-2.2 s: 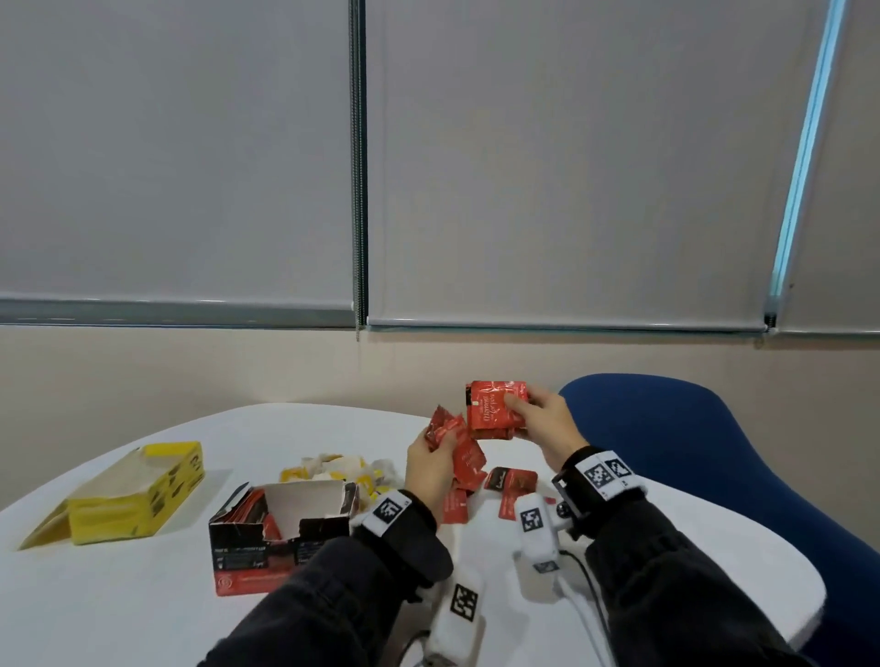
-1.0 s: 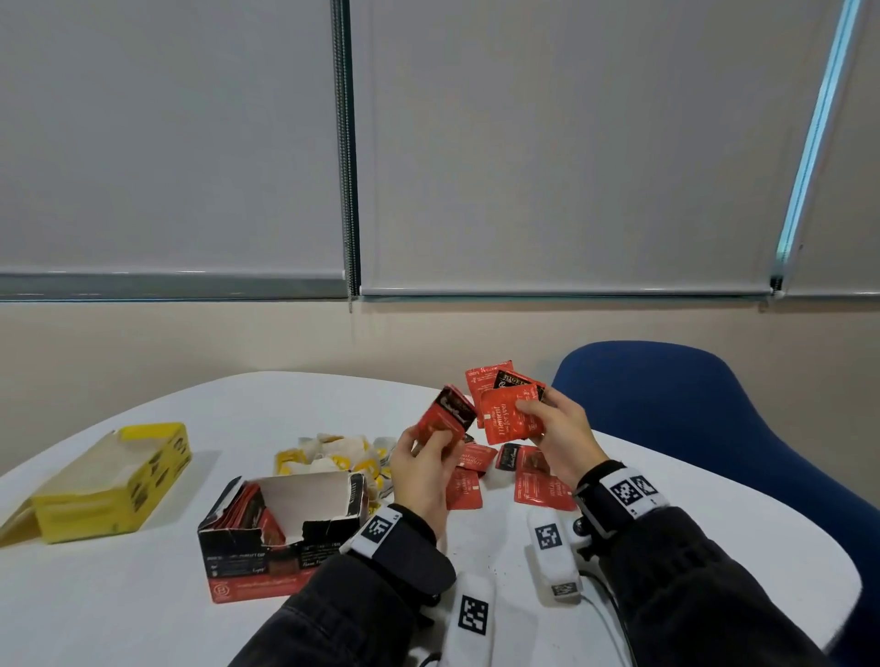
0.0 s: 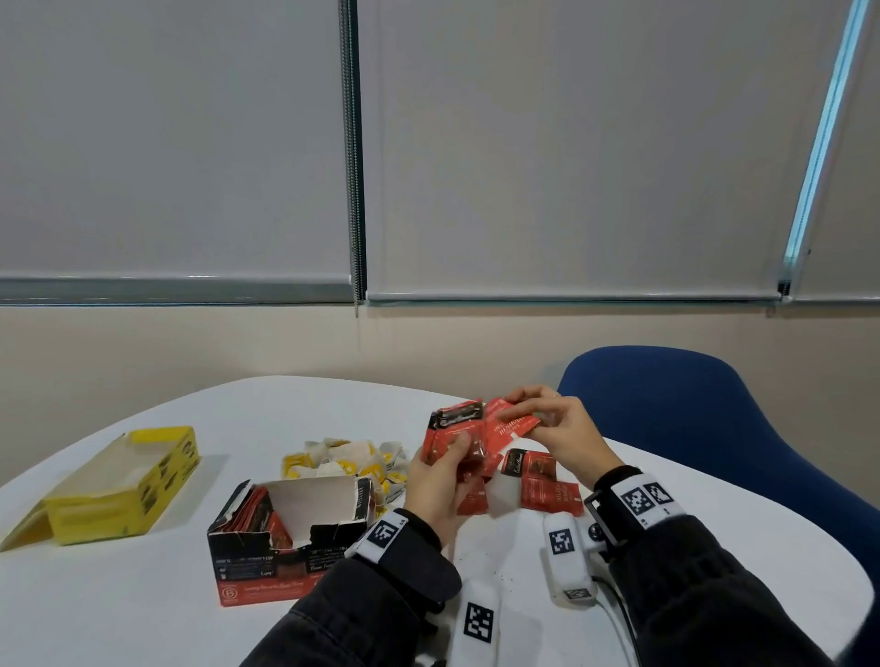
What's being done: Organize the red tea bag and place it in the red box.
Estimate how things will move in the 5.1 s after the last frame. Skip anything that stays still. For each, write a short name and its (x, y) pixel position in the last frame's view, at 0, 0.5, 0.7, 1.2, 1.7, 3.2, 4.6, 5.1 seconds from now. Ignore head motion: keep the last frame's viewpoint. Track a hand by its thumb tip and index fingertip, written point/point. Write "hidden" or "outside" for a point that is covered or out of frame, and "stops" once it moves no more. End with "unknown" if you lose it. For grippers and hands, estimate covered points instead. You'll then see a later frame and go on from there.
stack of red tea bags: (455, 432) (440, 427) (449, 427) (463, 432) (462, 432) (478, 437) (486, 460) (489, 460)
left hand: (470, 440)/(467, 435) (452, 430)/(451, 428) (459, 431)/(468, 430) (461, 438)/(474, 434) (455, 427)/(475, 424) (450, 419)/(478, 423) (464, 427)/(516, 436) (470, 410)/(517, 430)
right hand: (508, 431)/(498, 416) (525, 395)/(523, 392) (516, 406)/(510, 403) (531, 387)/(526, 374) (484, 436)/(479, 420) (485, 432)/(481, 396) (482, 494)/(460, 425) (482, 492)/(460, 424)

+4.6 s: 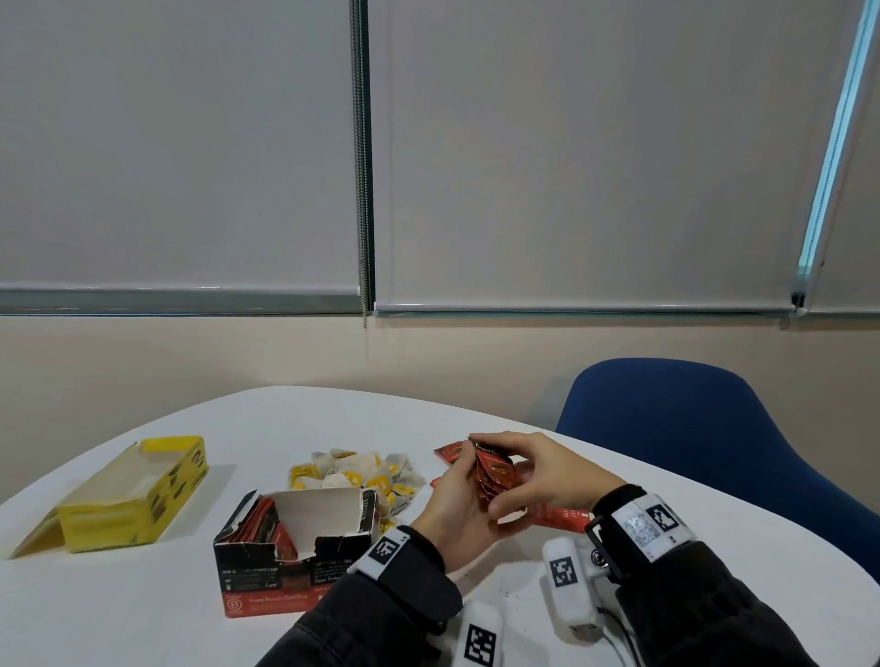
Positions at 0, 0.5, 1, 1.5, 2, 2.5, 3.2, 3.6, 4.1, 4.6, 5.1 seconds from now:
red and black tea box: (294, 554) (294, 554) (294, 554) (294, 554) (294, 554) (294, 554) (326, 593) (319, 600) (332, 593) (339, 590) (326, 570)
stack of red tea bags: (492, 474) (495, 474) (493, 480) (507, 477) (501, 470) (409, 447) (347, 492) (348, 516) hidden hidden hidden
left hand: (470, 440)/(523, 450) (476, 423)/(524, 444) (507, 446)/(522, 466) (539, 490)/(531, 486) (505, 506)/(478, 454) (428, 502)/(401, 406) (298, 567)/(299, 468) (321, 572)/(309, 460) (321, 571)/(307, 460) (317, 574)/(307, 461) (284, 591)/(291, 460)
right hand: (487, 509)/(466, 438) (488, 507)/(466, 437) (509, 432)/(485, 405) (504, 414)/(494, 458) (491, 461)/(504, 467) (397, 453)/(403, 455) (356, 483)/(376, 487) (361, 518)/(361, 491) (315, 540)/(356, 541) (293, 529)/(341, 538) (448, 502)/(437, 439)

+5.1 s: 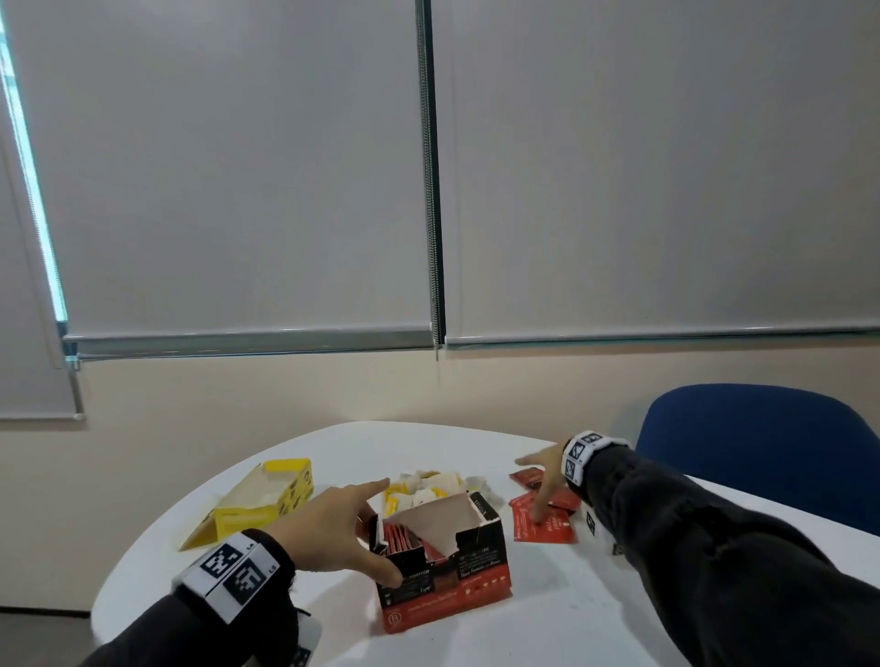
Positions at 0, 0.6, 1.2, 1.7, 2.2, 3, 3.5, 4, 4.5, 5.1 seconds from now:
red and black tea box: (440, 564) (394, 554) stops
stack of red tea bags: (542, 512) (574, 540) (598, 552) (595, 519) (561, 448) (564, 461) (566, 473) (541, 478) stops
left hand: (405, 582)/(393, 476) (407, 535)/(395, 440) (554, 448)/(552, 428) (528, 472)/(526, 463) (539, 479)/(535, 469) (532, 477)/(513, 454) (543, 476)/(546, 473) (513, 467)/(518, 473) (511, 459)/(527, 463) (498, 445)/(539, 464)
right hand: (531, 522)/(515, 463) (562, 553)/(541, 514) (574, 559)/(572, 531) (569, 525)/(572, 499) (544, 450)/(566, 441) (558, 453)/(565, 443) (564, 460)/(559, 459) (570, 440)/(574, 426) (540, 465)/(556, 452) (550, 443)/(556, 413)

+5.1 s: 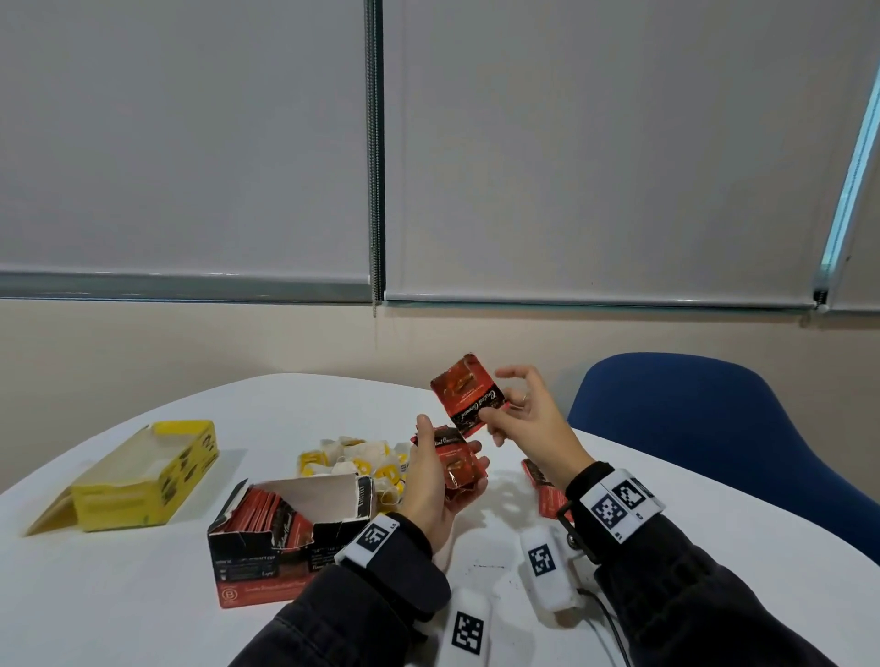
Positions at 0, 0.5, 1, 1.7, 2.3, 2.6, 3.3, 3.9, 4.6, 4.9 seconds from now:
stack of red tea bags: (457, 463) (471, 462) (478, 469) (481, 471) (471, 472) (456, 469) (458, 460) (481, 464) (465, 454) (464, 465)
red tea bag: (551, 501) (551, 501) (551, 501) (551, 501) (551, 501) (568, 506) (555, 494) (495, 462) hidden hidden
red tea bag: (536, 473) (536, 473) (536, 473) (536, 473) (536, 473) (536, 473) (536, 473) (536, 473) (562, 485) (568, 496)
left hand: (426, 411)/(470, 431) (429, 406)/(502, 448) (470, 415)/(508, 450) (444, 416)/(503, 440) (484, 445)/(490, 448) (477, 466)/(481, 449) (489, 461)/(491, 439) (481, 417)/(512, 436) (509, 459)/(499, 437) (494, 429)/(497, 444)
right hand: (483, 410)/(492, 377) (478, 417)/(473, 396) (469, 446)/(453, 417) (484, 509)/(456, 439) (500, 481)/(479, 423) (575, 507)/(584, 490) (562, 469)/(557, 465) (490, 410)/(496, 425) (556, 492)/(555, 469) (558, 489)/(554, 465)

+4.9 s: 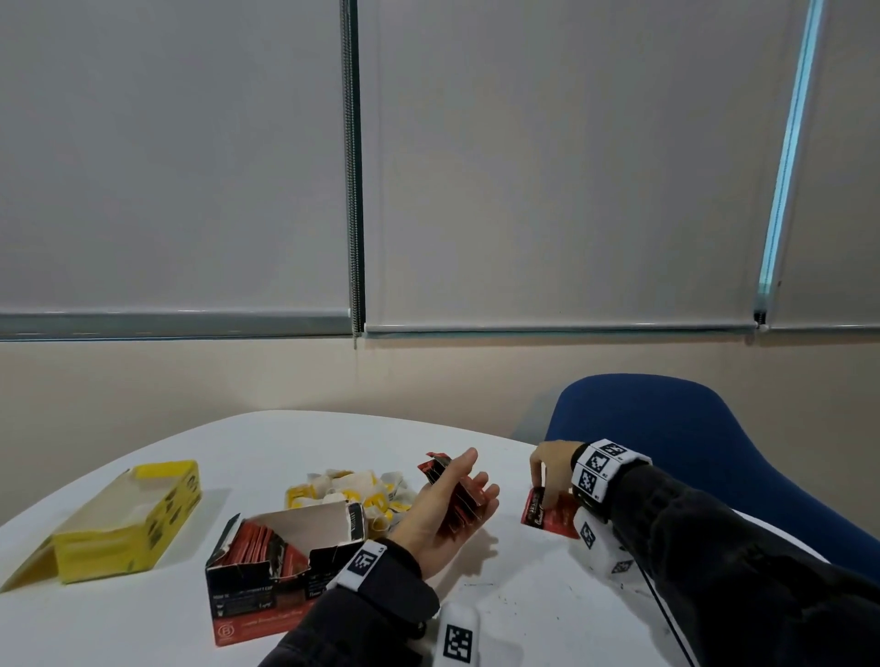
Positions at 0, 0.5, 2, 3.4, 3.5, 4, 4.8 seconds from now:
red and black tea box: (282, 575) (282, 575) (282, 575) (282, 575) (282, 575) (282, 575) (361, 610)
stack of red tea bags: (452, 490) (451, 495) (473, 476) (393, 464) (369, 467) (323, 469) (387, 501)
red tea bag: (550, 513) (500, 452) hidden hidden hidden hidden hidden
left hand: (479, 453)/(482, 468) (476, 452)/(484, 466) (469, 439)/(504, 459) (387, 505)/(373, 412) (358, 511)/(349, 407) (295, 526)/(269, 406) (352, 591)/(329, 475)
right hand: (540, 509)/(535, 486) (509, 434)/(502, 421) (480, 516)/(453, 451) (368, 477)/(373, 475) (342, 479)/(348, 476) (316, 477)/(321, 466) (386, 509)/(390, 489)

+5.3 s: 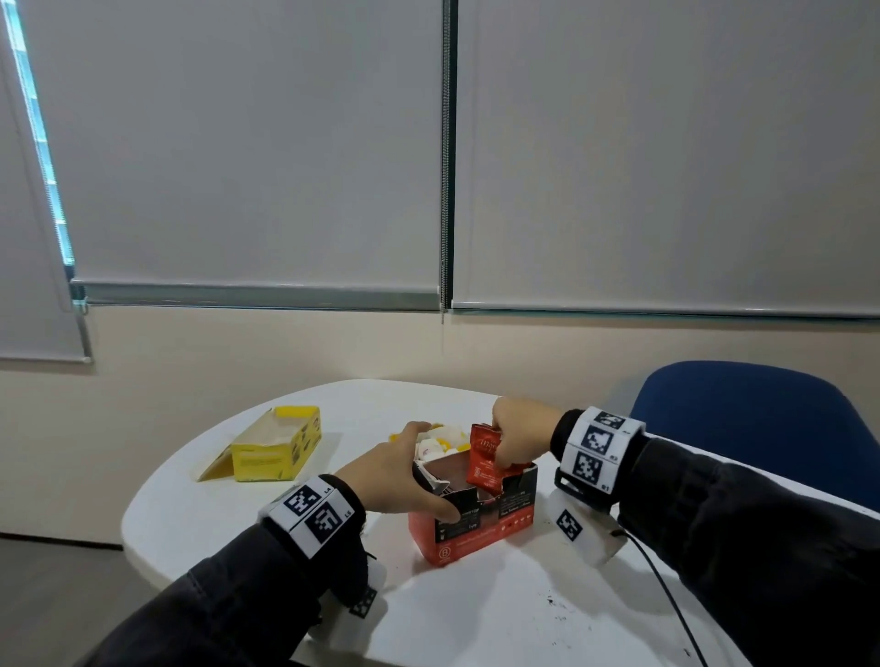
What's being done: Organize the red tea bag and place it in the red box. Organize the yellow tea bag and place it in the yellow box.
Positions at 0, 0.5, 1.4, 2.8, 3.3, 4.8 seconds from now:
red and black tea box: (473, 513) (470, 522) (478, 521) (500, 519) (501, 519) (610, 448)
stack of red tea bags: (490, 459) (470, 484) hidden hidden hidden hidden
left hand: (459, 510)/(436, 423) (470, 518)/(446, 427) (468, 519)/(446, 430) (456, 517)/(438, 439) (458, 516)/(453, 446) (400, 498)/(404, 465)
right hand: (501, 456)/(507, 447) (485, 485)/(485, 466) (459, 478)/(478, 494) (529, 473)/(512, 451) (511, 485)/(495, 464) (594, 463)/(583, 382)

